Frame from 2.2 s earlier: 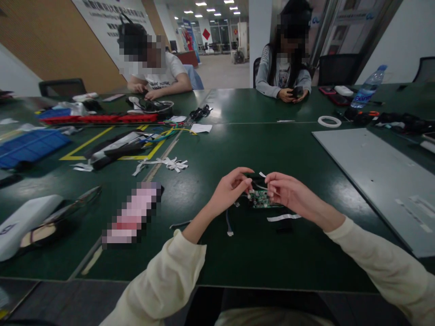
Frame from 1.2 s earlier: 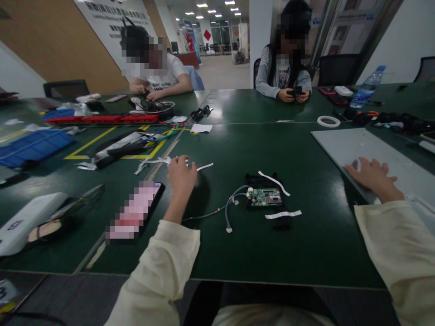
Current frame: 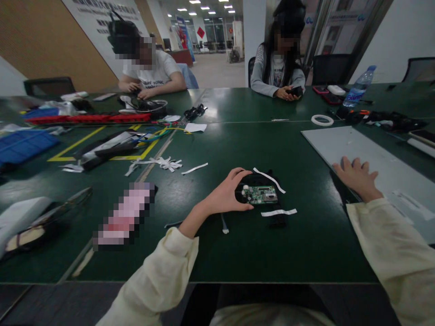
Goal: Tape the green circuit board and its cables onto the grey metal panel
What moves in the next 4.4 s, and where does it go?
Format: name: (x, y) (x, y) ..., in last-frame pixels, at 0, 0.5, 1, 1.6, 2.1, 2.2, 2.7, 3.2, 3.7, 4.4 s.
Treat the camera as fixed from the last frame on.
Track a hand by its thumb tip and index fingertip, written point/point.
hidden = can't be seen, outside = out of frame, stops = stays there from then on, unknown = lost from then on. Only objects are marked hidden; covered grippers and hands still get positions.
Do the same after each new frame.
green circuit board on black bracket: (261, 194) (255, 184) (255, 185) (245, 172) (239, 167) (241, 168) (250, 177) (260, 182) (286, 207) (287, 206)
grey metal panel: hidden (351, 174) (345, 174) (345, 174) (347, 173) (346, 174) (318, 192) (285, 210) (280, 208) (280, 208)
white tape strip: (279, 213) (279, 213) (284, 209) (313, 174) (328, 164) (327, 165) (298, 190) (287, 228) (334, 201) (309, 156)
grey cable with white connector: (223, 220) (228, 209) (226, 210) (210, 207) (209, 206) (210, 207) (213, 212) (225, 213) (246, 235) (247, 215)
left hand: (252, 210)/(253, 174) (245, 200)/(245, 171) (245, 201)/(245, 172) (236, 188)/(231, 161) (230, 184)/(222, 157) unknown

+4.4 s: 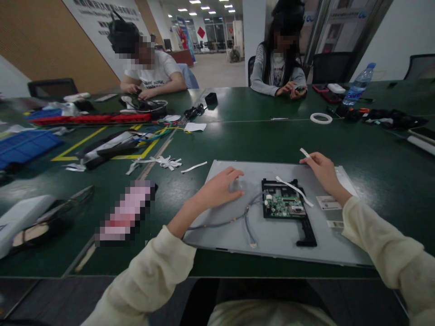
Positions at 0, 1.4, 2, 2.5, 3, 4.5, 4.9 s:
left hand: (243, 192)/(245, 178) (237, 177)/(236, 182) (238, 180)/(235, 183) (225, 169)/(224, 175) (192, 159)/(191, 169) (189, 165)/(186, 172) (189, 161)/(186, 169)

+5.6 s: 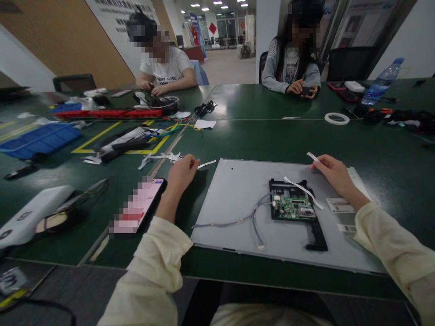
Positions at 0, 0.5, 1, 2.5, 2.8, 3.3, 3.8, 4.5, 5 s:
white tape strip: (313, 157) (314, 157) (313, 157) (312, 159) (311, 159) (311, 159) (311, 158) (315, 155) (297, 170)
left hand: (199, 160)/(196, 165) (203, 162)/(206, 162) (204, 160)/(207, 157) (177, 157)/(178, 155) (181, 160)/(181, 160) (181, 160)/(182, 160) (182, 160)/(181, 157) (184, 157)/(182, 152) (185, 150)/(184, 145)
right hand: (314, 162)/(314, 166) (314, 162)/(314, 166) (314, 162)/(313, 166) (313, 165)/(312, 168) (314, 165)/(312, 168) (313, 165)/(312, 168) (313, 164)/(312, 168) (318, 161)/(316, 163) (315, 180)/(306, 169)

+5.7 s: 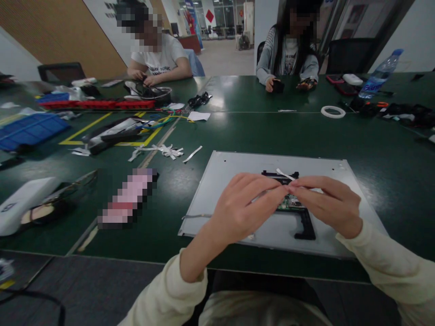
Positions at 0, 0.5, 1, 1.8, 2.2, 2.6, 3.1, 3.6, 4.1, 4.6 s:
white tape strip: (287, 187) (277, 187) (272, 188) (270, 185) (276, 182) (311, 222) (308, 220) (306, 222) (313, 217) (313, 217)
grey cable with white connector: (249, 235) (249, 235) (249, 235) (249, 235) (249, 235) (249, 235) (249, 235) (243, 205) (241, 194) (243, 187)
left hand: (278, 202)/(288, 194) (260, 194)/(270, 195) (249, 190)/(258, 193) (243, 195)/(252, 194) (259, 190)/(263, 182) (292, 226)/(294, 216) (290, 222)/(292, 214) (243, 210)/(236, 203) (238, 204)/(240, 205) (241, 195)/(242, 197)
right hand: (300, 195)/(289, 193) (299, 200)/(290, 192) (301, 203)/(297, 192) (309, 201)/(295, 192) (296, 178)/(290, 170) (325, 215)/(327, 204) (316, 216)/(320, 208) (320, 223)/(319, 211) (277, 226)/(267, 214) (275, 208)/(270, 203)

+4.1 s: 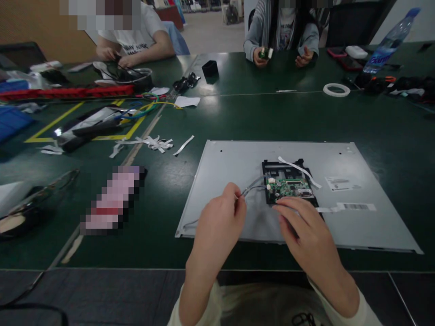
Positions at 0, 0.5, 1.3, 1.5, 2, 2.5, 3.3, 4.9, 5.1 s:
grey cable with white connector: (245, 191) (245, 186) (245, 183) (245, 183) (256, 198) (252, 211) (251, 199) (243, 203) (243, 203)
left hand: (240, 200)/(241, 201) (242, 190)/(244, 191) (242, 189)/(241, 189) (242, 190)/(241, 192) (268, 208)/(280, 193) (263, 221)/(280, 213) (257, 218)/(263, 215) unknown
right hand: (285, 221)/(273, 209) (282, 202)/(276, 196) (274, 184)/(270, 185) (280, 185)/(274, 183) (273, 200)/(268, 194) (273, 212)/(270, 206) (272, 213)/(257, 219) (236, 252)/(228, 251) (236, 252)/(229, 252)

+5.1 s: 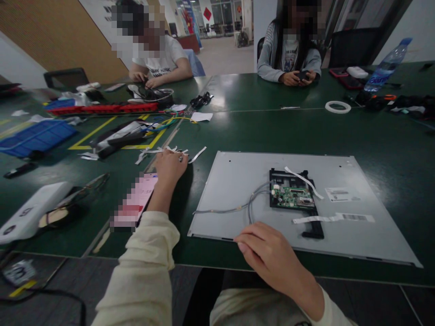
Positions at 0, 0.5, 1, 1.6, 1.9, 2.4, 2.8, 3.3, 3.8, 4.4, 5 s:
green circuit board on black bracket: (293, 197) (293, 197) (293, 197) (293, 197) (293, 197) (293, 197) (293, 197) (293, 197) (293, 197) (291, 191) (288, 179)
white tape strip: (198, 155) (198, 155) (198, 155) (199, 153) (199, 151) (185, 151) stops
left hand: (187, 156)/(183, 156) (180, 153)/(180, 153) (181, 155)/(180, 153) (200, 154)/(196, 152) (196, 153)/(196, 154) (181, 154)/(177, 155) (177, 150)/(176, 151) (182, 150)/(181, 147) (252, 191)/(255, 163) (279, 207)/(285, 164) (276, 196)/(276, 166)
right hand: (242, 248)/(235, 248) (241, 248)/(234, 248) (241, 248)/(234, 248) (240, 248)/(234, 247) (241, 247)/(234, 246) (241, 247)/(234, 247) (254, 251)/(242, 240) (337, 223)/(337, 202) (331, 217)/(330, 196) stops

